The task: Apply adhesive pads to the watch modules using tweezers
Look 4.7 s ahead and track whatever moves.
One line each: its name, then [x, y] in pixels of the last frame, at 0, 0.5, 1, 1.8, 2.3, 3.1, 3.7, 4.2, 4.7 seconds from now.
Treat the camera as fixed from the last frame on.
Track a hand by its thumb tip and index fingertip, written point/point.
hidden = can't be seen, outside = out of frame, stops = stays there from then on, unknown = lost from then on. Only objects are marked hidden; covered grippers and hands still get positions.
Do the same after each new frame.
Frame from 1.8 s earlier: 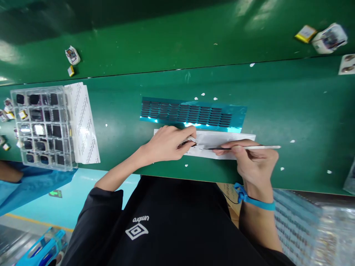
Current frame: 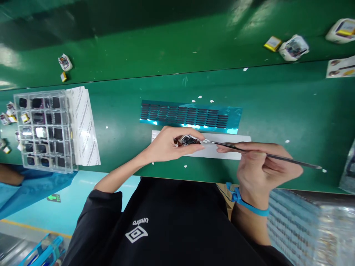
metal tweezers: [261, 154] [274, 153] [229, 146] [224, 144] [249, 148] [260, 151] [261, 150] [276, 119] [272, 117]
white watch module with battery: [187, 141] [153, 80] [168, 142] [176, 152] [192, 147] [204, 154] [205, 156] [218, 143] [210, 127]
left hand: [204, 147]/[203, 144] [166, 70]/[167, 75] [171, 132]/[178, 132] [180, 145]/[187, 142] [191, 154]/[206, 139] [201, 164]/[218, 146] [202, 155]/[217, 146] [209, 137]/[212, 137] [200, 125]/[207, 121]
right hand: [244, 147]/[232, 145] [265, 145]/[246, 140] [219, 141]/[208, 144] [215, 139]/[204, 145] [241, 142]/[222, 147] [242, 146]/[224, 153] [238, 145]/[222, 149] [260, 117]/[245, 117] [255, 115]/[240, 118]

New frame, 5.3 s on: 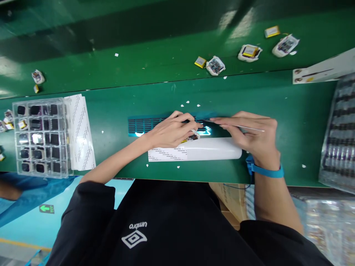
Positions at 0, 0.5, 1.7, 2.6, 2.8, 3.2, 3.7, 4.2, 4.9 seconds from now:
metal tweezers: [236, 125] [254, 113] [185, 137] [191, 129] [195, 129] [193, 128] [216, 115] [196, 131] [192, 133]
white watch module with battery: [192, 135] hidden [146, 106] [143, 96] [120, 65] [111, 68] stops
white watch module with battery: [215, 66] [215, 66] [215, 66] [215, 66] [215, 66] [215, 66] [183, 106] [173, 118] [170, 120]
left hand: [193, 131]/[196, 128] [145, 83]/[155, 88] [163, 110]/[151, 118] [158, 102]/[150, 98] [129, 78]/[124, 69] [185, 74]/[191, 65] [187, 102]/[183, 96] [176, 115]/[177, 111] [171, 117]/[174, 113]
right hand: [219, 122]/[213, 124] [232, 101]/[231, 95] [185, 130]/[167, 126] [182, 123]/[174, 116] [185, 122]/[178, 116] [185, 122]/[177, 117] [205, 114]/[195, 115] [183, 121]/[180, 118] [185, 122]/[173, 120]

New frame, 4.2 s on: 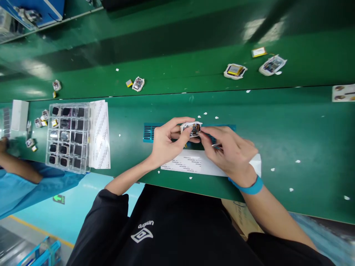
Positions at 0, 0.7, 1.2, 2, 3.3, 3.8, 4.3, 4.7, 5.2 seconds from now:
metal tweezers: [215, 145] [210, 146] [211, 141] [222, 144] [200, 147] [219, 134] [267, 166] [233, 164] [232, 161]
white watch module with battery: [191, 129] [187, 131] [189, 136] [191, 139] [192, 137] [193, 141] [192, 166] [191, 162] [193, 165]
left hand: [195, 127]/[195, 123] [189, 128]/[192, 125] [193, 134]/[198, 133] [196, 136]/[199, 137] [197, 137]/[190, 136] [200, 140]/[195, 140] [192, 169]/[192, 171] [189, 164]/[193, 166] [191, 166]/[191, 167]
right hand: [201, 132]/[199, 130] [202, 134]/[190, 131] [205, 131]/[196, 131] [203, 133]/[197, 132] [213, 140]/[196, 127] [199, 135]/[196, 138] [269, 147]/[228, 159] [221, 159]/[213, 161] [217, 157]/[212, 159]

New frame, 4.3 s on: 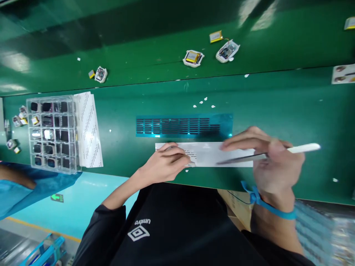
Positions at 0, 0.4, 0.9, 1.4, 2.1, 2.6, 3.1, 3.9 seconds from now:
metal tweezers: [266, 155] [229, 155] [228, 151] [257, 147] [239, 146] [242, 150] [273, 154] [254, 139]
white watch module with battery: [187, 159] [186, 154] [189, 158] [190, 150] [194, 147] [195, 149] [195, 151] [213, 138]
left hand: [187, 161]/[188, 164] [185, 157]/[188, 158] [186, 159]/[186, 159] [192, 150]/[198, 145] [196, 156]/[201, 140] [199, 157]/[204, 141] [196, 151]/[205, 146] [208, 136]/[210, 134]
right hand: [270, 135]/[225, 150] [217, 149]/[209, 153] [213, 148]/[208, 150] [243, 141]/[229, 144] [222, 140]/[213, 143] [225, 142]/[214, 146] [256, 146]/[239, 144] [237, 129]/[228, 128]

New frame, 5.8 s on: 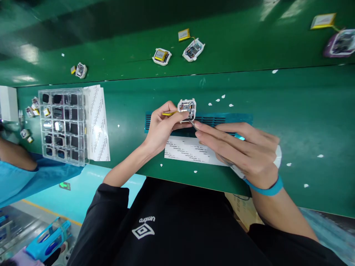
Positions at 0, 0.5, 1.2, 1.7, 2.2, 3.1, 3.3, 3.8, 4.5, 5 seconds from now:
metal tweezers: [216, 149] [231, 145] [241, 141] [233, 145] [231, 144] [237, 140] [238, 143] [225, 137] [238, 130] [240, 143]
white watch module with battery: [187, 110] [190, 107] [144, 67] [110, 59] stops
white watch module with battery: [193, 50] [193, 50] [193, 50] [193, 50] [172, 54] [203, 127] [207, 124] [200, 119] [198, 128] [204, 132]
left hand: [189, 112]/[174, 118] [191, 110]/[183, 116] [150, 74]/[141, 64] [170, 58]/[166, 57] [171, 63]/[170, 59] [207, 129]/[197, 139] [208, 124]/[211, 127] [201, 120]/[209, 115] [203, 129]/[209, 125] [214, 131]/[219, 132]
right hand: [209, 139]/[191, 138] [209, 136]/[203, 125] [222, 127]/[219, 124] [218, 129]/[217, 127] [215, 132]/[211, 125] [211, 127]/[208, 126] [216, 127]/[218, 130] [209, 124]/[204, 118] [212, 126]/[207, 126] [220, 127]/[210, 123]

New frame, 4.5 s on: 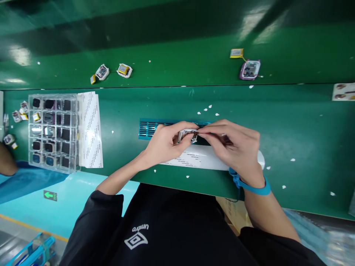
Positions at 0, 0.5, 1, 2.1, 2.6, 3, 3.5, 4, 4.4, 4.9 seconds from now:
metal tweezers: [223, 137] [226, 150] [218, 153] [216, 146] [200, 153] [223, 146] [257, 135] [233, 164] [234, 165] [252, 163]
white watch module with battery: [188, 136] [193, 140] [191, 139] [191, 137] [190, 141] [189, 145] [198, 150] [192, 157] stops
left hand: [193, 136]/[199, 133] [203, 139]/[207, 139] [200, 137]/[203, 136] [196, 135]/[195, 130] [194, 140]/[189, 139] [195, 142]/[190, 145] [206, 153]/[203, 150] [193, 157]/[196, 157] [193, 158]/[196, 157] [195, 156]/[198, 154]
right hand: [201, 134]/[197, 134] [208, 135]/[199, 131] [209, 133]/[196, 132] [209, 132]/[198, 128] [210, 139]/[189, 131] [199, 138]/[194, 135] [229, 129]/[211, 141] [225, 156]/[211, 162] [226, 156]/[211, 162] [239, 157]/[228, 157]

